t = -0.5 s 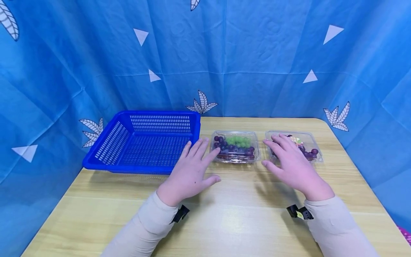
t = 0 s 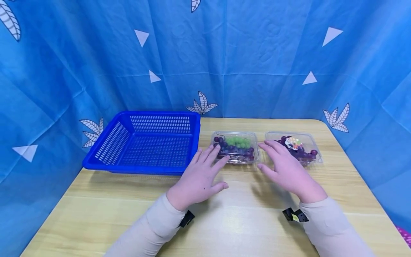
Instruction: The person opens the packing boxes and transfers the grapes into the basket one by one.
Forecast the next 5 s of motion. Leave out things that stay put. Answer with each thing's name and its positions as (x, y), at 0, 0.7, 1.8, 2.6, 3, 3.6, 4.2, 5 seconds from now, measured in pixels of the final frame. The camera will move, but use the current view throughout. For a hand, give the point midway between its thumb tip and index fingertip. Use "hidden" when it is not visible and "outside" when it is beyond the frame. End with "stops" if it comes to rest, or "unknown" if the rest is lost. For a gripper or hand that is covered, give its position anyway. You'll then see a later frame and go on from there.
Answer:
left hand: (227, 171) (236, 171) (241, 158) (247, 150) stops

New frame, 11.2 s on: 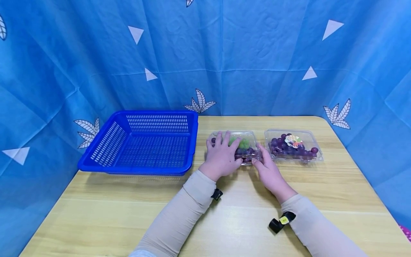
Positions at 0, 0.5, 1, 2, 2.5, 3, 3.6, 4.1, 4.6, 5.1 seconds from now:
left hand: (240, 148) (238, 148) (236, 149) (234, 147) (234, 148) (241, 150) (240, 144) (241, 142) (244, 140) (244, 138)

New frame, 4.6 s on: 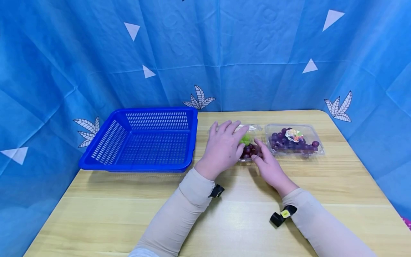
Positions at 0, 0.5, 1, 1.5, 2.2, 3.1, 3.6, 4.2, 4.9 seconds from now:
left hand: (244, 135) (244, 134) (242, 131) (243, 132) (243, 140) (242, 143) stops

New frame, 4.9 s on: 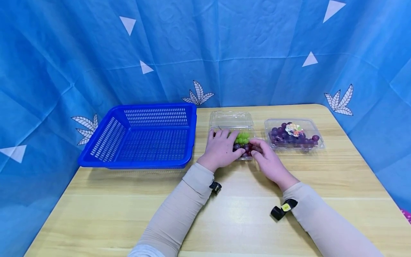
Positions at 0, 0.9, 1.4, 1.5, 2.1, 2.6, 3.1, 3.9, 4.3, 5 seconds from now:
bunch of green grapes: (241, 138) (241, 138) (241, 138) (237, 142) (238, 140) (237, 127) (248, 145) (246, 144) (246, 141) (243, 134)
left hand: (240, 140) (234, 142) (236, 145) (236, 144) (235, 137) (231, 125) (252, 145) (249, 144) (247, 141) (243, 134)

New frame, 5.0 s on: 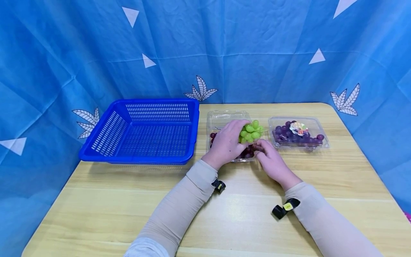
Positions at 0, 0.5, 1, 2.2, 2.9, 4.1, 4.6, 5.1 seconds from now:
bunch of green grapes: (250, 132) (251, 127) (238, 119) (195, 113) (179, 126) (183, 134) stops
left hand: (247, 132) (247, 128) (238, 118) (193, 111) (178, 119) (180, 118) (189, 117) (202, 120)

